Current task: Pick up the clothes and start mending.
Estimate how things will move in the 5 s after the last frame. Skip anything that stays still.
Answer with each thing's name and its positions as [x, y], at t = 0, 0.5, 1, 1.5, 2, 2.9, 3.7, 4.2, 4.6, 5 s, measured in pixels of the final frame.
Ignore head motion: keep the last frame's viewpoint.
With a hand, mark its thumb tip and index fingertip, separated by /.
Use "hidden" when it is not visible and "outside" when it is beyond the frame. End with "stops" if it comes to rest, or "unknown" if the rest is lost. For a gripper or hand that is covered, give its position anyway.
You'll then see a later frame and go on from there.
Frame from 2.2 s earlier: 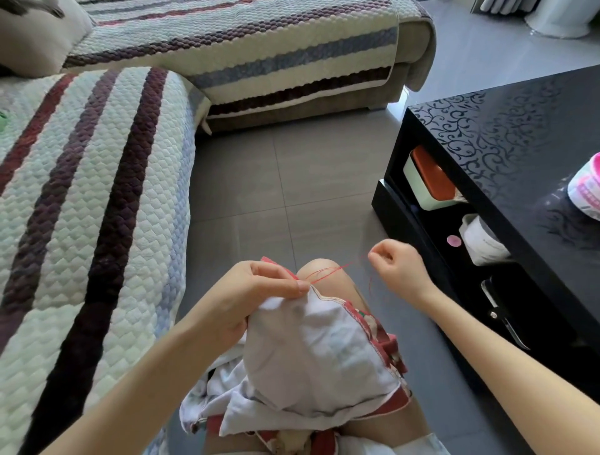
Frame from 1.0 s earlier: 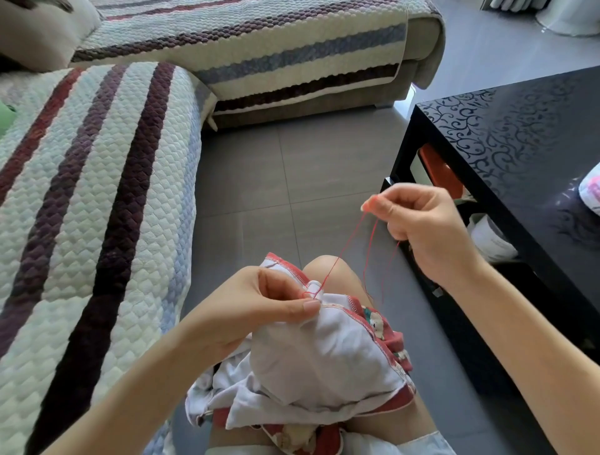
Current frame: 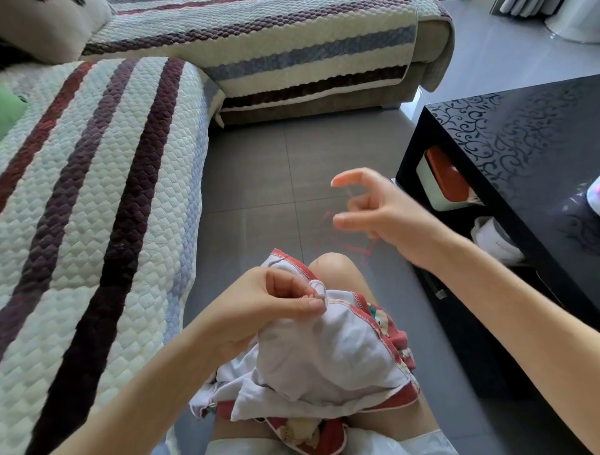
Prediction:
white garment with red trim: [314, 359] [315, 359] [320, 359] [326, 358] [329, 353] [325, 348] [327, 352] stops
sewing needle with red thread: [349, 205] [339, 298] [362, 309] [356, 294] [404, 186] [339, 289] [342, 306] [342, 307] [342, 304] [346, 303]
left hand: [336, 318]/[324, 312] [308, 326]/[313, 321] [343, 331]/[356, 328] [350, 315]/[351, 321] [345, 313]/[345, 316] [333, 309]/[320, 279] [334, 312]/[329, 278] [344, 308]/[329, 282] [341, 314]/[325, 290] [347, 306]/[325, 277]
right hand: [331, 225]/[329, 191] [342, 340]/[356, 326] [357, 307]/[353, 301] [354, 324]/[359, 313] [430, 81]/[427, 98] [346, 288]/[341, 291] [348, 303]/[340, 308] [346, 307]/[340, 310] [342, 309]/[343, 307] [343, 310]/[347, 314]

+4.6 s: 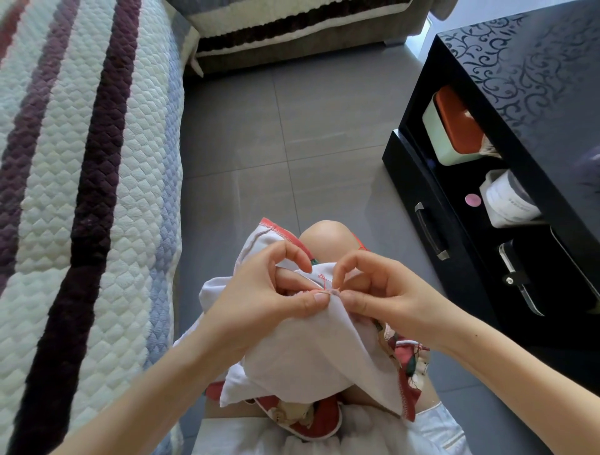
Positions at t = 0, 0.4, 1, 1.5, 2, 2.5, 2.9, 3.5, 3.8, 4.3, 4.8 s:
white garment with red trim: [312, 349] [315, 352] [308, 365] [307, 372] [309, 368] [283, 379] [283, 379] [283, 379] [283, 379] [300, 366] [296, 352]
sewing needle with red thread: [333, 289] [337, 289] [319, 279] [317, 289] [350, 277] [356, 186] [314, 147] [328, 75] [375, 73] [406, 180] [439, 210]
left hand: [331, 300]/[312, 272] [337, 293]/[311, 257] [327, 293]/[307, 265] [328, 296]/[309, 279] [339, 295]/[316, 259] [330, 211]/[352, 148] [309, 99]/[361, 31] outside [278, 55]/[281, 128] [340, 241]/[293, 261] [291, 227]/[301, 251]
right hand: [333, 295]/[334, 292] [333, 296]/[338, 302] [324, 274]/[320, 278] [323, 285]/[310, 285] [376, 229]/[364, 244] [375, 191]/[359, 196] [337, 142]/[327, 156] [327, 121]/[310, 100] [459, 26]/[414, 86] [460, 116]/[445, 128] [481, 196]/[502, 173]

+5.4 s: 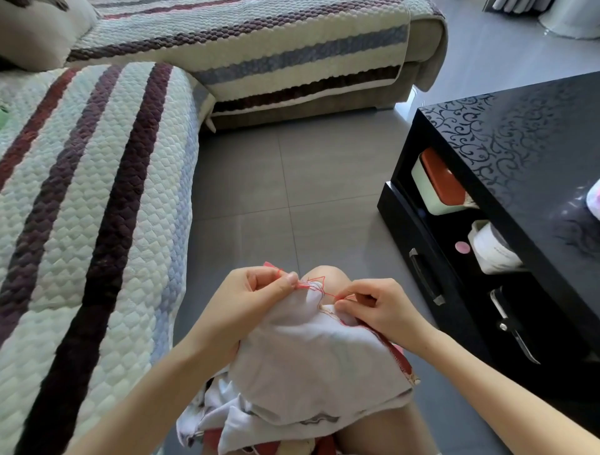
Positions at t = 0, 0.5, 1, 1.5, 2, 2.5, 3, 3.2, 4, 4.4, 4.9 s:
white garment with red trim: [305, 371] [301, 385] [289, 392] [290, 401] [290, 436] [299, 429] [302, 421] [301, 419] [300, 403] [302, 397] [300, 395]
sewing needle with red thread: [323, 291] [381, 186] [333, 271] [326, 274] [353, 255] [367, 217] [357, 166] [357, 163] [322, 309] [324, 316] [321, 316]
left hand: [302, 275]/[305, 291] [319, 285]/[319, 301] [320, 303]/[322, 305] [317, 302]/[329, 284] [332, 315]/[328, 218] [325, 329]/[309, 282] [334, 336]/[311, 280] [331, 338]/[309, 283] [314, 337]/[301, 295] [314, 331]/[304, 298] [313, 332]/[302, 298]
right hand: [337, 304]/[334, 304] [392, 166]/[398, 173] [330, 243]/[322, 226] [336, 280]/[350, 289] [359, 242]/[368, 259] [373, 187]/[388, 211] [363, 124]/[370, 141] [363, 121]/[372, 136] [330, 306]/[324, 315] [336, 317]/[329, 325] [328, 319]/[324, 326]

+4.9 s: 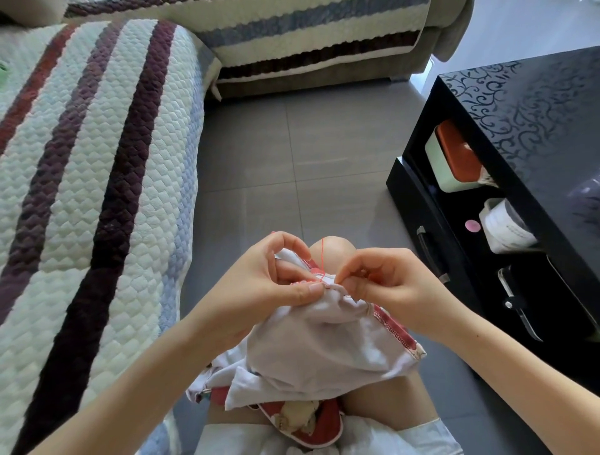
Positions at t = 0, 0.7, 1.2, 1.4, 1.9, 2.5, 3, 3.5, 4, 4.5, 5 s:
white garment with red trim: [314, 349] [315, 354] [316, 358] [318, 358] [316, 362] [314, 364] [285, 357] [285, 357] [285, 357] [301, 355] [309, 346]
sewing needle with red thread: [332, 281] [332, 284] [333, 285] [338, 284] [335, 279] [364, 247] [420, 191] outside [432, 39] [425, 138] [428, 234]
left hand: [324, 294]/[313, 261] [325, 299]/[314, 266] [330, 301]/[313, 270] [329, 297]/[314, 265] [340, 286]/[309, 246] [323, 268]/[297, 243] [333, 110]/[335, 56] outside [300, 123]/[282, 137] [337, 226]/[329, 246] [293, 248]/[297, 263]
right hand: [339, 283]/[335, 290] [343, 292]/[333, 296] [338, 292]/[331, 292] [337, 292]/[339, 295] [334, 280]/[319, 263] [435, 196]/[414, 210] [444, 96]/[422, 92] [329, 43]/[322, 50] [441, 48]/[410, 89] [478, 75]/[462, 91] [465, 234]/[457, 228]

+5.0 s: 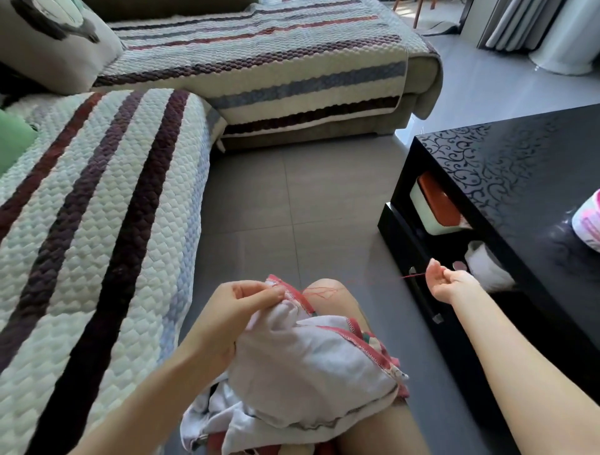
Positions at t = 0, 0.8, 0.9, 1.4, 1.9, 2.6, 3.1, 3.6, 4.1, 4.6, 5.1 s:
white garment with red trim: [300, 371] [297, 375] [294, 377] [286, 406] [263, 420] [271, 411] [271, 413] [279, 411] [283, 396] [286, 393] [287, 388]
sewing needle with red thread: [415, 275] [312, 304] [320, 283] [363, 178] [319, 289] [305, 290] [316, 255] [338, 273] [386, 244] [306, 327] [307, 330]
left hand: [289, 291]/[293, 304] [294, 287]/[296, 304] [305, 300]/[298, 296] [312, 344]/[299, 318] [300, 357]/[302, 316] [303, 347]/[294, 294] [305, 351]/[298, 298] [301, 348]/[290, 307] [295, 332]/[292, 308] [296, 348]/[292, 313] [292, 342]/[291, 310]
right hand: [448, 275]/[440, 269] [308, 294]/[311, 309] [325, 269]/[327, 287] [379, 146]/[375, 155] [317, 244]/[314, 230] [305, 277]/[305, 283] [320, 229]/[320, 238] [326, 258]/[337, 198] [380, 208]/[372, 218] [314, 324]/[300, 329] [317, 326]/[308, 332]

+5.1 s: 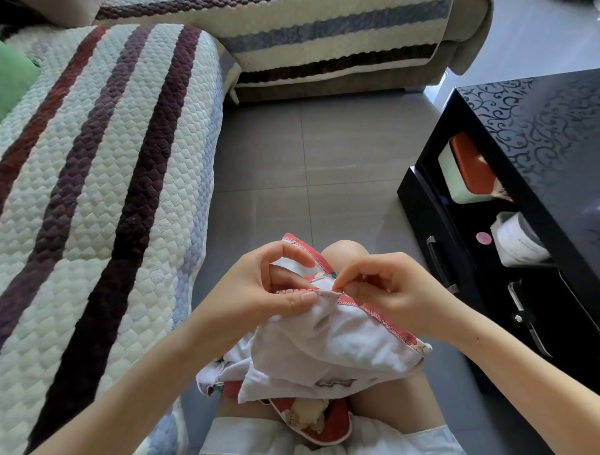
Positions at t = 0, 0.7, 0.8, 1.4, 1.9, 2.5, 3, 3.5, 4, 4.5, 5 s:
white garment with red trim: [319, 349] [317, 351] [317, 351] [315, 358] [316, 361] [321, 374] [321, 372] [312, 374] stops
sewing needle with red thread: [332, 290] [333, 290] [332, 290] [332, 291] [335, 295] [322, 288] [353, 282] [388, 245] [395, 75] [410, 4] [462, 147]
left hand: [319, 301]/[317, 268] [319, 296]/[322, 270] [320, 296]/[322, 268] [320, 301]/[310, 273] [323, 298]/[308, 271] [326, 294]/[315, 263] [344, 300]/[316, 268] [330, 240]/[347, 206] outside outside [315, 164]/[296, 141]
right hand: [343, 287]/[333, 292] [340, 290]/[330, 294] [340, 291]/[330, 294] [340, 294]/[330, 302] [337, 298]/[335, 302] [323, 284]/[323, 282] [371, 253]/[363, 261] [446, 185]/[433, 198] [386, 137]/[381, 139] [365, 104]/[350, 124] [495, 88]/[530, 65]

